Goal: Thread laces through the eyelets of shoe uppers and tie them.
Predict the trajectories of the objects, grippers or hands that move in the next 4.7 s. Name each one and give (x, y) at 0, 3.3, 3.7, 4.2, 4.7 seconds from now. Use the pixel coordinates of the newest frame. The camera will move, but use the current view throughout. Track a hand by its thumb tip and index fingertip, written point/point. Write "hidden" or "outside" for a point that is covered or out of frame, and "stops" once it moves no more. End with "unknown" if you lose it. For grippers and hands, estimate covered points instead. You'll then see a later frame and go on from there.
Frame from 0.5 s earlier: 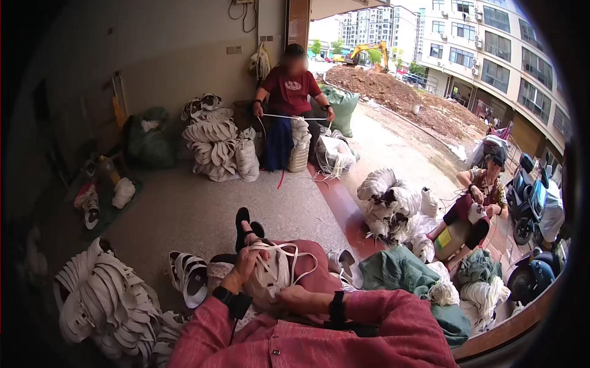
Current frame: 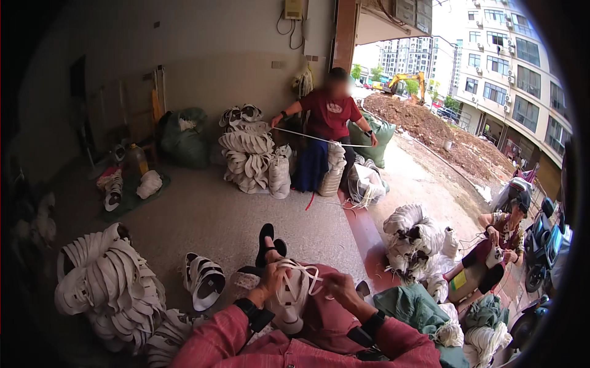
white flat shoelace: (297, 279) (295, 291) (288, 296) (299, 294) (303, 295)
left hand: (287, 266)/(290, 274) (234, 290)/(250, 303) (198, 299)/(196, 302) (298, 288)/(297, 285) (299, 292)/(299, 290)
right hand: (321, 282)/(318, 281) (460, 201)/(455, 194) (381, 259)/(379, 259) (310, 294)/(310, 297) (310, 293)/(309, 298)

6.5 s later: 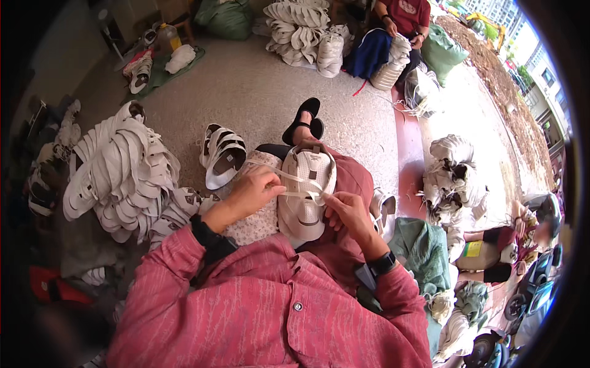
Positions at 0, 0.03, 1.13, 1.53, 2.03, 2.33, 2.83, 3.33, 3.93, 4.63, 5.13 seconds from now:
white flat shoelace: (302, 189) (302, 188) (306, 190) (299, 192) (293, 187) (294, 185) (302, 185) (307, 185) (302, 185) (280, 171) (278, 175)
left hand: (281, 188)/(276, 184) (283, 189)/(277, 185) (307, 179)/(305, 173) (295, 161)/(293, 159) (269, 216)/(273, 188) (275, 215)/(276, 182) (296, 212)/(297, 179) (303, 210)/(305, 181) (297, 190)/(309, 189) (203, 129)/(215, 130) (192, 132)/(202, 132)
right hand: (329, 196)/(327, 204) (326, 198)/(325, 207) (339, 189)/(326, 174) (321, 177)/(323, 175) (374, 249)/(373, 238) (389, 300)/(391, 298) (355, 283)/(356, 271) (340, 333)/(339, 332) (370, 217)/(371, 206) (324, 176)/(328, 172) (324, 179)/(330, 177)

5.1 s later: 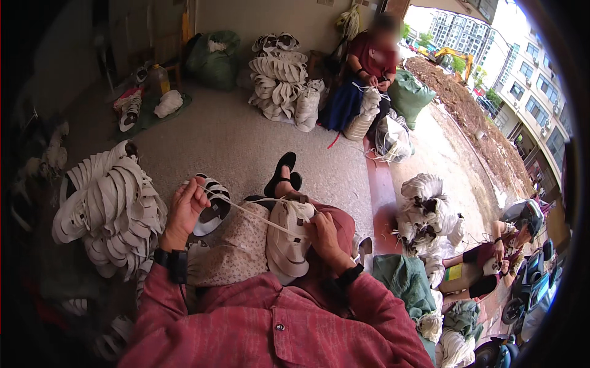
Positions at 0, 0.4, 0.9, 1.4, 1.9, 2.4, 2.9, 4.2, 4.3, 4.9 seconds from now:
white flat shoelace: (267, 222) (256, 224) (294, 236) (293, 234) (291, 237) (297, 235) (313, 235) (304, 236) (304, 236) (309, 234)
left hand: (193, 180)/(202, 181) (147, 182)/(154, 181) (106, 200)/(110, 192) (91, 182)/(95, 174) (107, 170)/(115, 168) (276, 219)/(276, 217) (308, 218)/(308, 219) (300, 212)/(303, 214) stops
right hand: (306, 225)/(312, 223) (319, 215)/(317, 220) (426, 252)/(423, 253) (408, 294)/(410, 290) (396, 277)/(397, 273) (334, 226)/(340, 218) (334, 215)/(341, 208) (309, 269)/(331, 244) (307, 275)/(329, 248) (324, 302)/(326, 292)

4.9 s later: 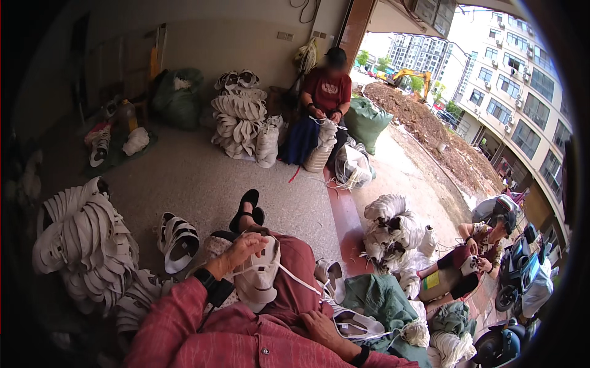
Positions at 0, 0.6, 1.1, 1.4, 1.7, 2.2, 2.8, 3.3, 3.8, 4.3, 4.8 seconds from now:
white flat shoelace: (274, 264) (276, 266) (275, 265) (277, 265) (275, 266) (274, 266) (257, 269) stops
right hand: (298, 325)/(299, 317) (292, 332)/(282, 329) (276, 327)/(274, 323) (284, 331)/(279, 326) (272, 330)/(267, 324) (291, 280)/(288, 276) (270, 237)/(266, 229) (272, 238)/(267, 230) (274, 239)/(268, 231) (268, 240)/(266, 230) (265, 242)/(264, 231)

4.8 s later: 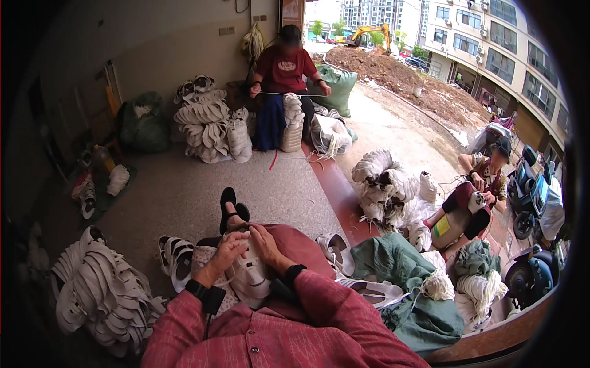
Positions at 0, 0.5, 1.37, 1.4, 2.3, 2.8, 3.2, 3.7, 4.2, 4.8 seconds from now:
white flat shoelace: (246, 265) (247, 264) (247, 264) (247, 264) (246, 262) (245, 265) (241, 269) (244, 265) (247, 264) (234, 273)
left hand: (246, 245)/(250, 247) (246, 246)/(250, 248) (245, 245)/(250, 247) (245, 245)/(249, 248) (245, 243)/(248, 253) (241, 241)/(245, 249) (231, 261)/(233, 270) (236, 265)/(237, 273) (239, 259)/(236, 265) (235, 268)/(236, 252)
right hand: (252, 236)/(248, 225) (252, 236)/(248, 225) (253, 234)/(250, 224) (252, 234)/(249, 224) (255, 228)/(251, 223) (254, 232)/(252, 223) (257, 253)/(259, 231) (253, 266)/(255, 258) (252, 263)/(256, 260) (246, 258)/(242, 255)

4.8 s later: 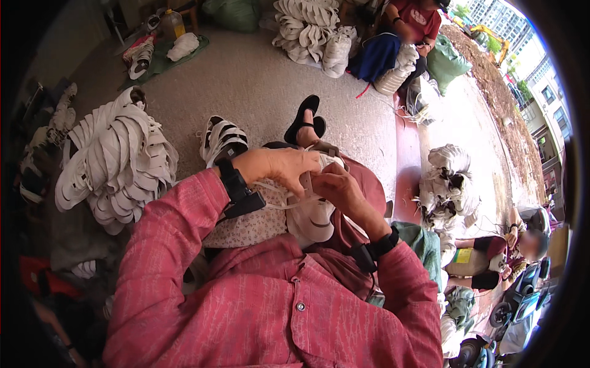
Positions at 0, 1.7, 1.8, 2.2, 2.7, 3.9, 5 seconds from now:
white flat shoelace: (297, 201) (345, 182) (345, 181) (342, 185) (339, 189) (317, 188) (337, 193)
left hand: (301, 195)/(311, 177) (327, 205)/(311, 195) (324, 206)/(310, 196) (322, 197)/(308, 195) (332, 182)/(328, 187) (224, 180)/(223, 190) (333, 186)/(335, 182)
right hand: (319, 189)/(317, 184) (403, 157)/(401, 150) (402, 156)/(399, 150) (431, 177)/(430, 168) (467, 199)/(464, 192) (404, 176)/(399, 175) (343, 194)/(341, 200)

